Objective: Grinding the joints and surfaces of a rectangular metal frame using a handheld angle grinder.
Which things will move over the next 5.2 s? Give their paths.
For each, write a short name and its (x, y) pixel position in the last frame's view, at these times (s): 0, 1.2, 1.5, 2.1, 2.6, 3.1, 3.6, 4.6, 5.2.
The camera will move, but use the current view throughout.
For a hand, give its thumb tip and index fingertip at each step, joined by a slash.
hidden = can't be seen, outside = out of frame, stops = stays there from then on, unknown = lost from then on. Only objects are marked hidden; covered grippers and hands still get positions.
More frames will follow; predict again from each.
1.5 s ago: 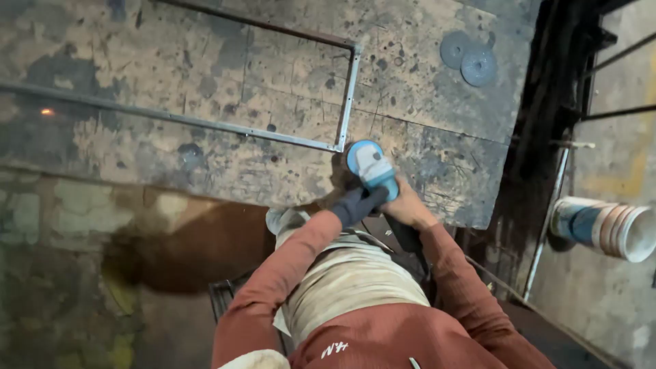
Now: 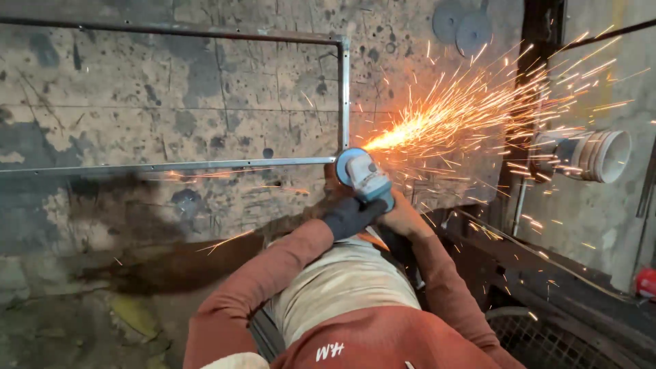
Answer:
blue angle grinder: (375, 192) (377, 184) (381, 194) (394, 156) (411, 67) (415, 66) (413, 63) (408, 66) (404, 64)
left hand: (382, 208)/(371, 210) (381, 196)/(366, 207) (385, 205)/(383, 200) (398, 160)/(393, 159) (414, 65)/(416, 71) (415, 73)/(412, 72) (410, 72)/(412, 65) (407, 78)/(405, 64) (404, 76)/(403, 64)
right hand: (372, 220)/(372, 197) (371, 206)/(376, 182) (373, 220)/(369, 192) (388, 172)/(395, 150) (400, 81)/(414, 54) (400, 80)/(416, 50) (397, 73)/(421, 47) (399, 75)/(427, 44) (400, 77)/(427, 44)

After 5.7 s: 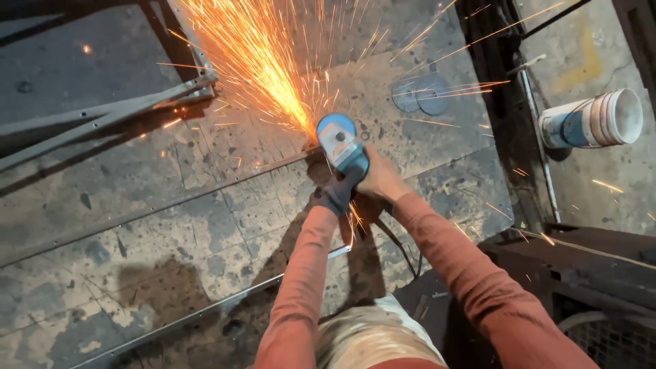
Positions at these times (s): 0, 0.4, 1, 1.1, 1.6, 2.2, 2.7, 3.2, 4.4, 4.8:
blue angle grinder: (354, 163) (354, 163) (355, 164) (355, 158) (355, 161) (372, 177) (376, 176) (379, 177) (376, 169) (371, 166)
left hand: (360, 169)/(357, 158) (362, 171)/(358, 159) (360, 168)/(360, 161) (362, 168)/(360, 157) (362, 170)/(360, 161) (372, 179)/(374, 175) (374, 171)/(376, 178) (375, 172)/(376, 175) (371, 167)/(373, 159) (368, 158)/(375, 162)
right hand: (351, 180)/(363, 146) (351, 181)/(362, 149) (350, 177)/(364, 144) (350, 179)/(362, 148) (350, 180)/(362, 147) (363, 192)/(373, 160) (373, 193)/(369, 178) (374, 193)/(370, 180) (371, 182)/(365, 171) (368, 177)/(363, 169)

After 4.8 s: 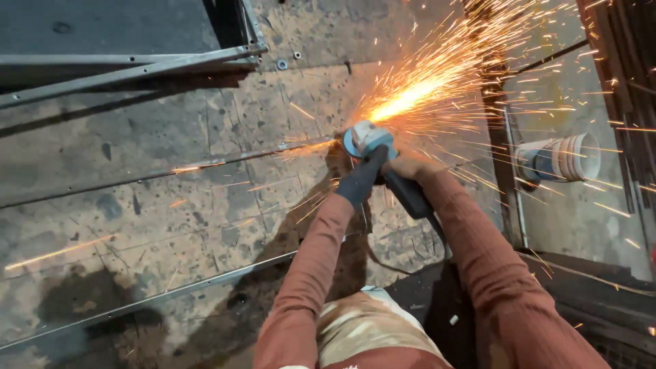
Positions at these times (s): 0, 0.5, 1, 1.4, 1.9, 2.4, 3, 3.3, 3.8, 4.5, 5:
blue angle grinder: (385, 160) (375, 157) (382, 170) (381, 214) (381, 247) (352, 249) (366, 232) (327, 241) (307, 252) (353, 230) (294, 232)
left hand: (385, 151)/(389, 157) (375, 150)/(378, 160) (382, 162)/(385, 172) (382, 209)/(385, 211) (384, 252)/(383, 250) (354, 248)/(356, 249) (369, 232)/(369, 234) (330, 242)/(337, 238) (311, 253)/(314, 247) (356, 230)/(357, 234) (292, 231)/(301, 228)
right hand: (381, 171)/(376, 163) (372, 168)/(372, 157) (378, 183)/(379, 177) (377, 219)/(372, 213) (376, 262)/(377, 243) (348, 265)/(348, 244) (356, 246)/(363, 230) (328, 259)/(330, 231) (310, 273)/(312, 242) (350, 246)/(353, 227) (295, 249)/(301, 218)

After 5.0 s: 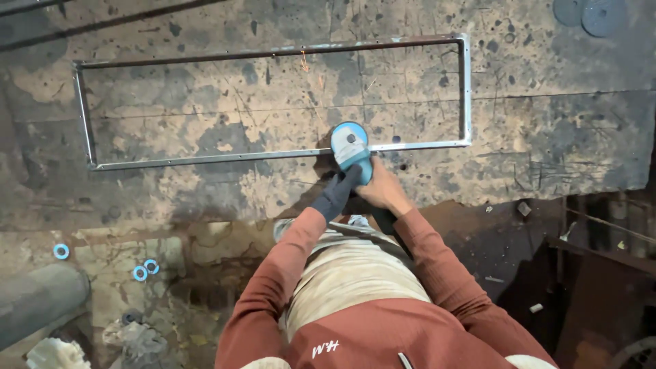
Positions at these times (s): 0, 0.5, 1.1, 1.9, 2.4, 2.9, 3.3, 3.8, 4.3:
blue angle grinder: (358, 169) (392, 170) (351, 173) (321, 177) (324, 180) (276, 186) (272, 186) stops
left hand: (356, 168)/(365, 168) (393, 172)/(398, 169) (356, 178)/(364, 174) (321, 183)/(331, 178) (330, 182)/(342, 179) (279, 188)/(284, 181) (277, 187)/(286, 180) (276, 184)/(283, 174) (280, 185)/(283, 174)
right hand: (354, 185)/(368, 157) (381, 188)/(393, 166) (348, 194)/(360, 164) (317, 198)/(326, 166) (313, 199)/(323, 169) (273, 208)/(273, 172) (265, 209)/(266, 176) (261, 204)/(263, 172) (267, 206)/(265, 171)

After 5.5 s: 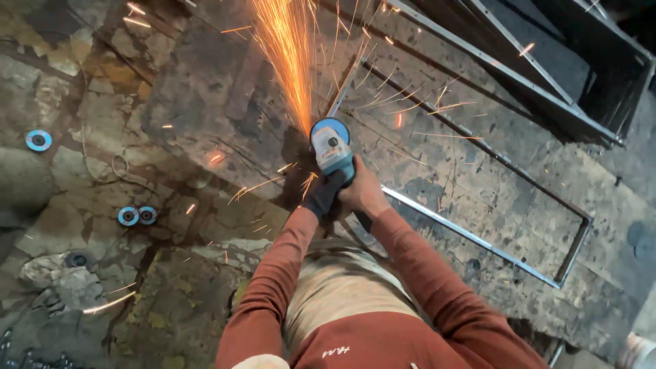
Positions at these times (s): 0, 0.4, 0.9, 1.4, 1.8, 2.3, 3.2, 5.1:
blue angle grinder: (339, 169) (341, 168) (338, 168) (334, 167) (333, 165) (331, 163) (327, 165) (639, 208)
left hand: (344, 174)/(345, 164) (345, 173)/(346, 165) (343, 172)/(345, 161) (338, 171)/(340, 162) (338, 169)/(339, 159) (336, 165)/(337, 155) (328, 164)/(329, 157) unknown
right hand: (339, 188)/(351, 155) (340, 189)/(349, 156) (337, 185)/(348, 154) (334, 185)/(344, 156) (335, 183)/(346, 150) (330, 181)/(341, 150) (328, 185)/(337, 150) (637, 205)/(633, 210)

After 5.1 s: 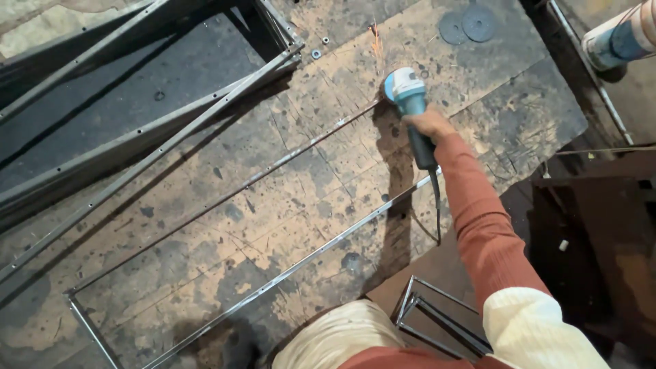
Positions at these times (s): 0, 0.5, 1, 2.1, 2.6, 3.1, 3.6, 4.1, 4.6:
blue angle grinder: (413, 115) (395, 114) (347, 138) (314, 172) (302, 178) (297, 182) (243, 220) (182, 261) (172, 266)
right hand: (404, 120)/(415, 116) (388, 120)/(403, 98) (345, 151)/(354, 123) (306, 187)/(316, 161) (296, 194)/(305, 169) (287, 196)/(298, 175) (236, 238)/(244, 208) (181, 277)/(186, 240) (173, 285)/(177, 251)

